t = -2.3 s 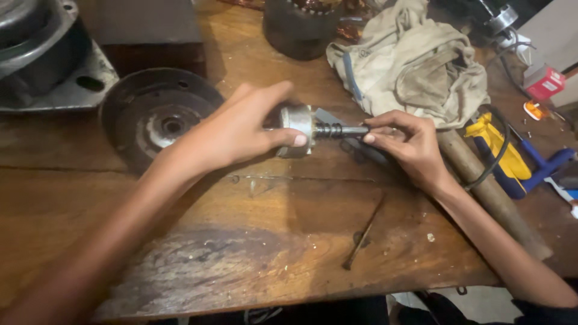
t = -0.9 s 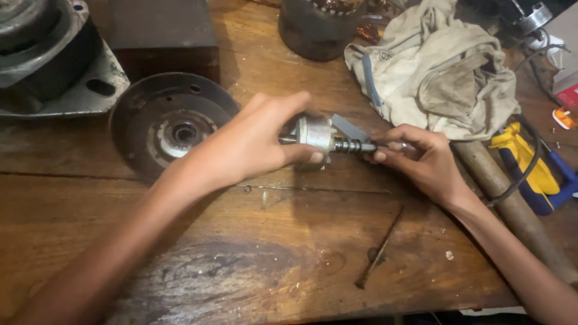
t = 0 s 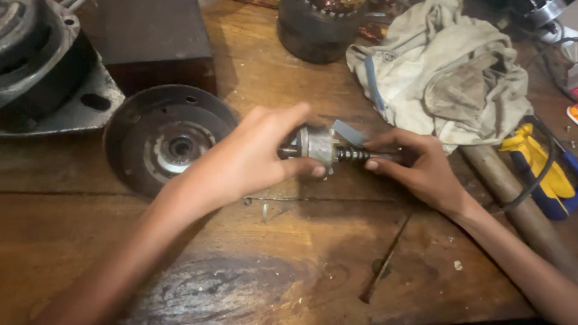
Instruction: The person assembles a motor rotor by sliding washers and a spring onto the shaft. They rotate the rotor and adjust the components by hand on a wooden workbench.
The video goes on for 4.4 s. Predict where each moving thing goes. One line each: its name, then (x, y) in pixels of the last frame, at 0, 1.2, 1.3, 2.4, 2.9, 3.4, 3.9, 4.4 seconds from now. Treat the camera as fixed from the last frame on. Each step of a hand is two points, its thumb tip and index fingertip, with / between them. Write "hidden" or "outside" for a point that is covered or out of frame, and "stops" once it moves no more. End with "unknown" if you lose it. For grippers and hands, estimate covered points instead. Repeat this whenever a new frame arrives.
small dark washer: (381, 268) (381, 268) (381, 268) hidden hidden hidden hidden (398, 148)
left hand: (326, 172)/(319, 133) (321, 176)/(310, 132) (325, 176)/(317, 124) (318, 174)/(314, 129) (316, 172)/(312, 132) (329, 161)/(323, 123) (326, 160)/(319, 119) (316, 163)/(306, 129)
right hand: (373, 164)/(370, 149) (414, 236)/(405, 219) (421, 274)/(408, 258) (400, 291)/(384, 265) (415, 292)/(389, 255) (431, 304)/(400, 260) (399, 302)/(391, 266) (414, 147)/(411, 138)

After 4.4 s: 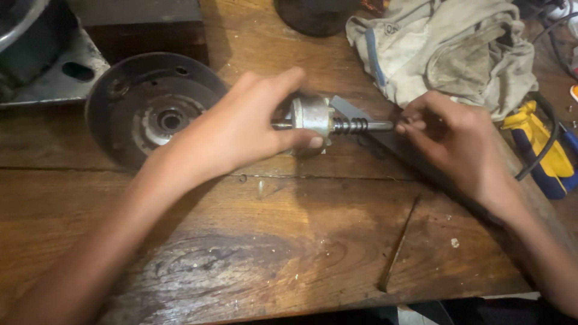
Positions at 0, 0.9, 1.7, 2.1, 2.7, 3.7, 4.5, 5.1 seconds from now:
silver motor rotor with shaft: (312, 124) (318, 122) (315, 121) (323, 123) (325, 120) (324, 123) (320, 122) (318, 123)
small dark washer: (397, 125) (398, 126) (395, 124) (405, 129) (390, 126) (380, 128) (377, 126) hidden
left hand: (313, 141)/(303, 107) (319, 139)/(313, 101) (318, 139)/(308, 106) (321, 137)/(314, 110) (333, 132)/(330, 97) (324, 137)/(324, 99) (320, 138)/(317, 106) (319, 142)/(313, 106)
right hand: (414, 127)/(411, 118) (402, 133)/(397, 118) (399, 131)/(394, 118) (408, 135)/(404, 121) (393, 129)/(386, 121) (384, 135)/(377, 120) (382, 137)/(378, 120) (371, 150)/(368, 112)

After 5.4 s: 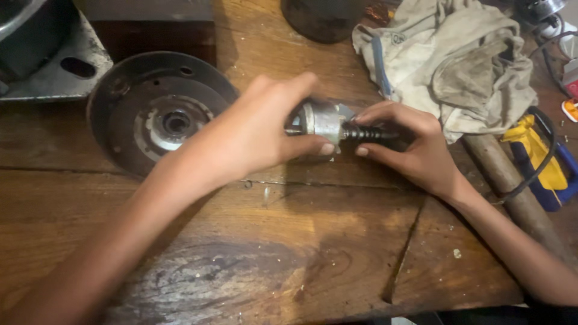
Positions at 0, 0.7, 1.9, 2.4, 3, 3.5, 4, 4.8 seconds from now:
silver motor rotor with shaft: (322, 128) (326, 130) (327, 128) (332, 127) (336, 128) (334, 128) (337, 129) (344, 127)
left hand: (321, 145)/(317, 111) (329, 144)/(329, 108) (333, 146)/(332, 103) (333, 145)/(330, 109) (337, 145)/(333, 99) (339, 146)/(332, 102) (340, 147)/(332, 87) (341, 144)/(338, 103)
right hand: (362, 150)/(361, 123) (363, 149)/(364, 126) (370, 137)/(365, 127) (374, 140)/(366, 132) (379, 137)/(373, 129) (374, 146)/(367, 128) (375, 140)/(368, 127) (384, 139)/(385, 125)

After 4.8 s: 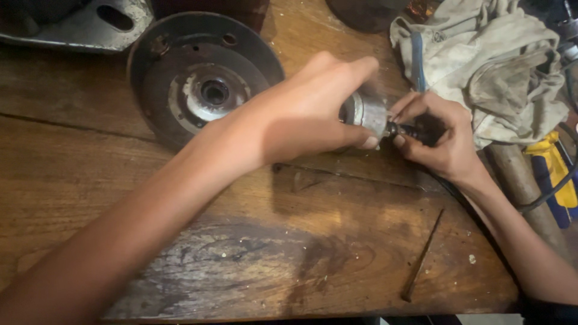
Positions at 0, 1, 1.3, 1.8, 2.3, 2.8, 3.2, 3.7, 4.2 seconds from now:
silver motor rotor with shaft: (370, 122) (370, 122) (369, 123) (370, 122) (367, 123) (362, 125) (358, 125) (360, 125) (355, 125)
left hand: (366, 138)/(365, 97) (363, 140)/(363, 94) (369, 143)/(369, 86) (369, 137)/(370, 83) (364, 143)/(362, 83) (359, 142)/(356, 102) (364, 146)/(359, 103) (359, 144)/(353, 106) (359, 144)/(358, 97)
right hand: (402, 140)/(405, 125) (403, 139)/(401, 128) (397, 145)/(397, 127) (394, 140)/(398, 119) (395, 146)/(402, 127) (402, 135)/(399, 127) (393, 148)/(394, 127) (390, 148)/(391, 123) (400, 152)/(398, 127)

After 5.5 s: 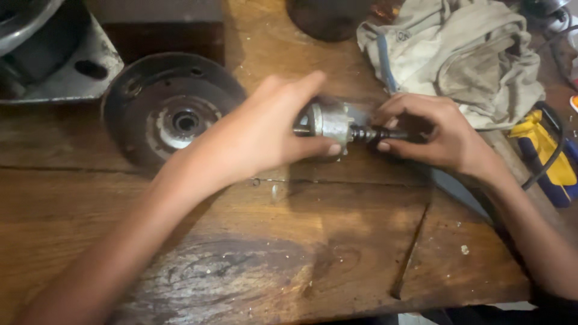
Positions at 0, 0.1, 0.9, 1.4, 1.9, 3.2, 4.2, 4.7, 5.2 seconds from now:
silver motor rotor with shaft: (331, 129) (329, 131) (319, 132) (315, 131) (308, 131) (331, 151) (318, 149) (313, 139) (312, 142)
left hand: (331, 146)/(326, 106) (329, 148)/(320, 111) (326, 155)/(314, 113) (327, 151)/(314, 113) (315, 151)/(308, 111) (333, 176)/(330, 136) (306, 158)/(323, 128) (303, 143)/(317, 113) (307, 150)/(318, 116)
right hand: (385, 150)/(380, 123) (386, 150)/(377, 121) (382, 144)/(372, 120) (398, 110)/(401, 99) (417, 130)/(403, 118) (388, 163)/(373, 141) (390, 168)/(380, 146) (391, 172)/(382, 153) (389, 172)/(381, 158)

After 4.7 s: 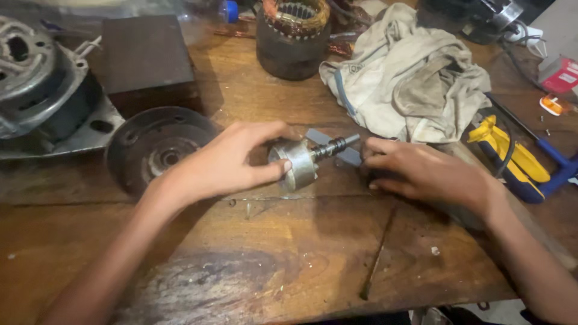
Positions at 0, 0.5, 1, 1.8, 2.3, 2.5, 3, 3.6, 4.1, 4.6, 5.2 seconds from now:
silver motor rotor with shaft: (294, 164) (294, 168) (293, 168) (294, 170) (293, 169) (294, 169) (299, 171) (301, 172) (302, 170) (299, 172) (297, 177)
small dark washer: hidden hidden (374, 132) (360, 144) (361, 140) (360, 138) (356, 149) (344, 157) (337, 158) (332, 158) (327, 166)
left hand: (284, 169)/(297, 142) (288, 175)/(298, 144) (285, 174)/(294, 147) (288, 177)/(298, 148) (285, 177)/(294, 153) (292, 176)/(301, 146) (297, 177)/(309, 152) (299, 178)/(312, 153) (304, 178)/(314, 150) (294, 177)/(309, 151) (299, 184)/(319, 153)
right hand: (376, 188)/(365, 172) (372, 188)/(364, 176) (387, 132)/(374, 128) (366, 147)/(364, 141) (363, 140)/(355, 131) (367, 144)/(356, 132) (359, 156)/(350, 142) (352, 165)/(342, 151) (345, 167)/(336, 152) (341, 167)/(332, 153) (335, 179)/(324, 157)

